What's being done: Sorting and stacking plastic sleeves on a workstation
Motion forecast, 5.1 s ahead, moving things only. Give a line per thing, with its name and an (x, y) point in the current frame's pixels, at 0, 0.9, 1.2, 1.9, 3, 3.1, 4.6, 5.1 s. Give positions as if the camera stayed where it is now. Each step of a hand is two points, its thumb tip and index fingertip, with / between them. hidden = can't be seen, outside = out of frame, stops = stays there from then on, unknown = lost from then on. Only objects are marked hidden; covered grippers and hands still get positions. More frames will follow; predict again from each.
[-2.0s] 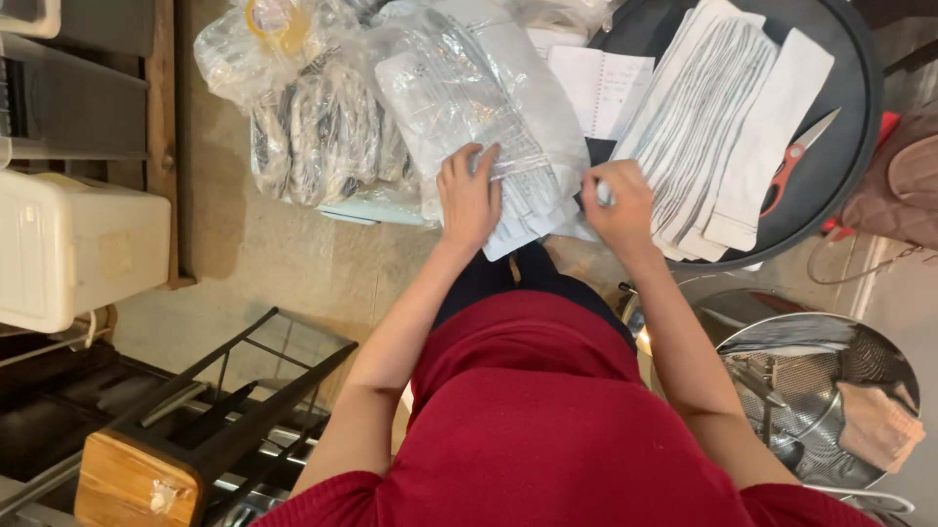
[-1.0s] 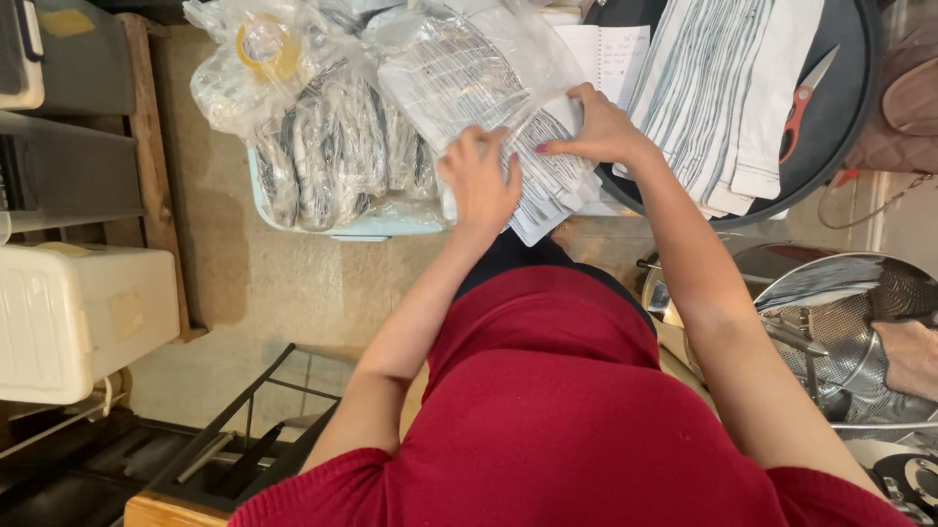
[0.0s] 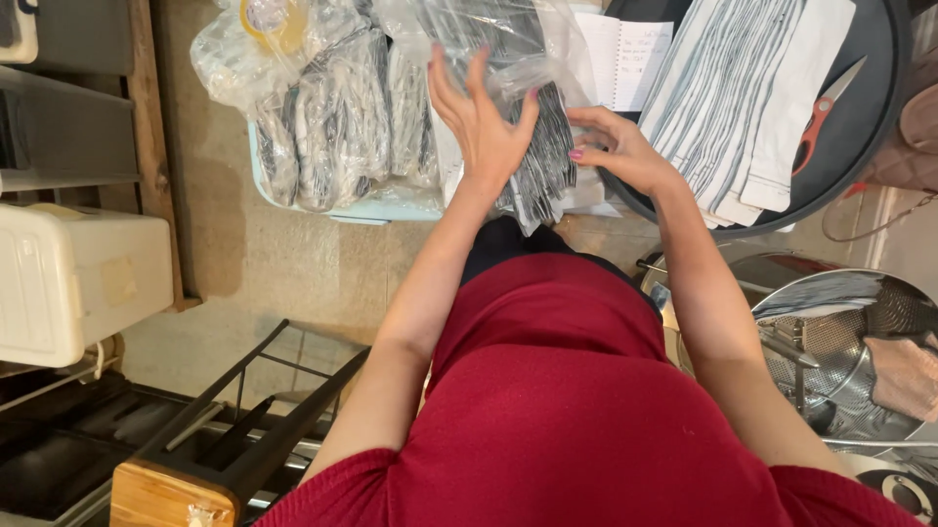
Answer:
left hand: (534, 90)/(484, 47) (588, 137)/(589, 92) (580, 140)/(578, 92) (571, 145)/(567, 93) (581, 141)/(570, 99) (582, 142)/(572, 99) (569, 130)/(565, 92) (568, 132)/(556, 95)
right hand: (571, 156)/(565, 113) (588, 151)/(577, 109) (602, 138)/(581, 112) (583, 183)/(578, 119) (618, 122)/(611, 101) (627, 123)/(609, 99) (587, 132)/(592, 111) (611, 122)/(590, 111)

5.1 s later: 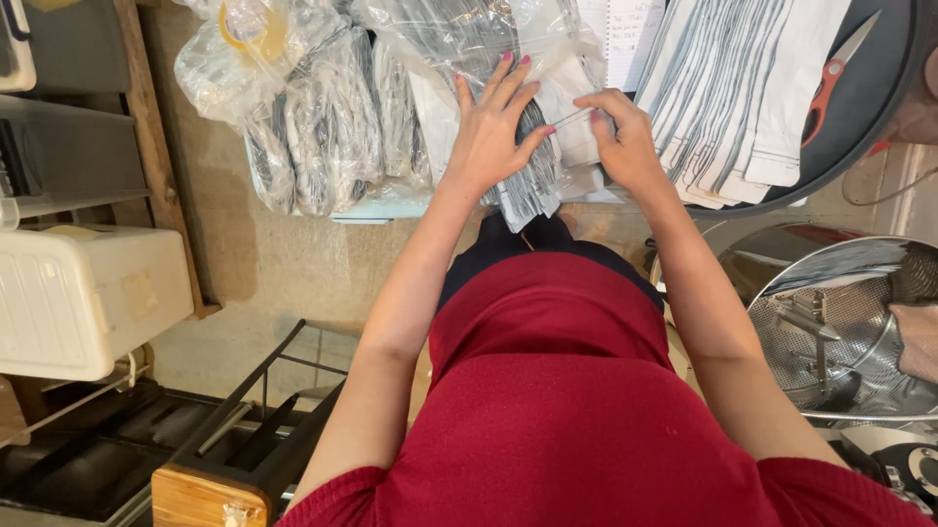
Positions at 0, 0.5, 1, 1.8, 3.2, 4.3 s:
left hand: (553, 126)/(538, 88) (553, 123)/(542, 87) (550, 125)/(541, 95) (548, 129)/(540, 89) (546, 133)/(533, 84) (548, 129)/(518, 67)
right hand: (597, 112)/(575, 102) (578, 109)/(574, 95) (592, 111)/(580, 86) (560, 140)/(567, 95) (568, 164)/(567, 99) (553, 168)/(564, 115)

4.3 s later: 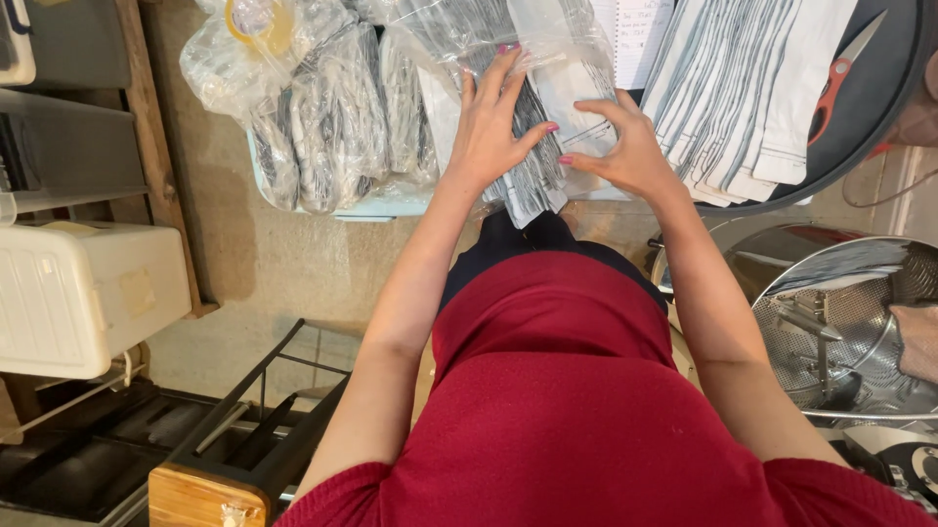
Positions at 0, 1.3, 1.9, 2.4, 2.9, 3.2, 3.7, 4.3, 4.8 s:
left hand: (556, 122)/(528, 59) (548, 108)/(537, 95) (544, 109)/(538, 104) (540, 109)/(538, 93) (540, 108)/(539, 91) (544, 109)/(542, 88) stops
right hand: (562, 161)/(574, 107) (601, 109)/(586, 94) (547, 141)/(545, 109) (576, 111)/(572, 99) (547, 149)/(555, 108) (557, 139)/(555, 110) (598, 109)/(585, 90) (562, 141)/(558, 106) (586, 120)/(562, 113)

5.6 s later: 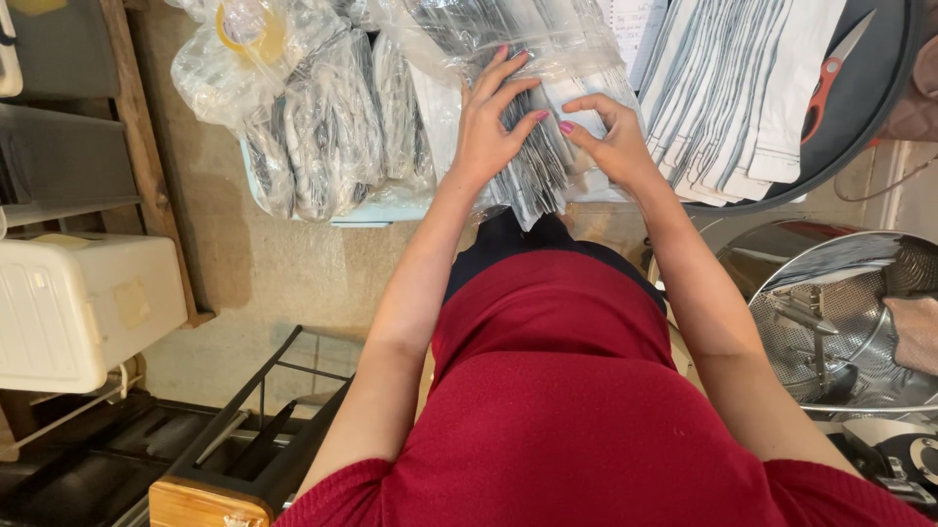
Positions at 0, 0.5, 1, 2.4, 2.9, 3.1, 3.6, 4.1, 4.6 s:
left hand: (544, 109)/(541, 84) (546, 107)/(527, 52) stops
right hand: (561, 124)/(562, 109) (572, 118)/(566, 106) (564, 123)/(564, 93) (552, 143)/(555, 111) (558, 143)/(556, 108) (567, 136)/(557, 105) (583, 127)/(557, 112) (555, 151)/(557, 114) (568, 141)/(559, 110)

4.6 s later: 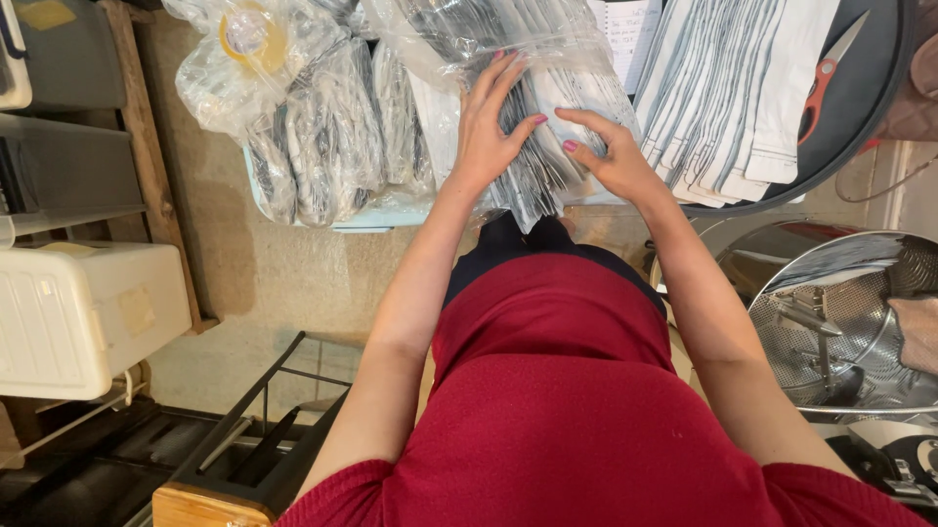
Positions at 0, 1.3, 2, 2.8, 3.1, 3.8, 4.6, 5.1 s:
left hand: (545, 113)/(526, 60) (543, 111)/(525, 58) (546, 113)/(525, 59) (542, 111)/(523, 59) (542, 112)/(523, 60) (532, 110)/(523, 63) (524, 102)/(530, 58) (516, 103)/(529, 61)
right hand: (564, 143)/(555, 112) (539, 149)/(543, 125) (569, 134)/(555, 114) (534, 151)/(562, 115) (546, 141)/(564, 113) (591, 133)/(543, 122) (543, 147)/(541, 130) (577, 121)/(561, 96)

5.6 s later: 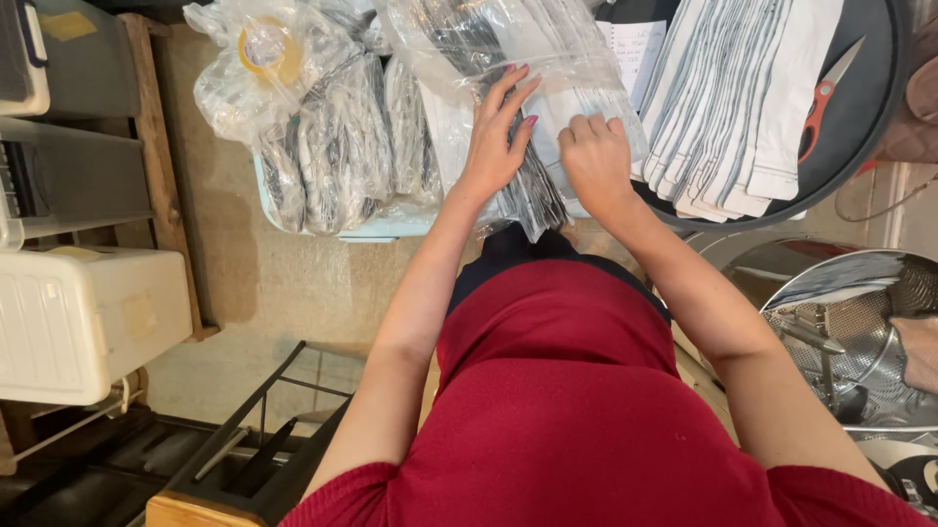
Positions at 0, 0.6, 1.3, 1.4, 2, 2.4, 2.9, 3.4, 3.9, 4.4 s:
right hand: (580, 142)/(575, 149) (546, 168)/(539, 144) (575, 146)/(557, 137) (548, 161)/(558, 137) (540, 172)/(546, 148) (544, 172)/(545, 145) (554, 163)/(545, 141) (566, 152)/(543, 147) (540, 154)/(542, 145) (527, 166)/(537, 145)

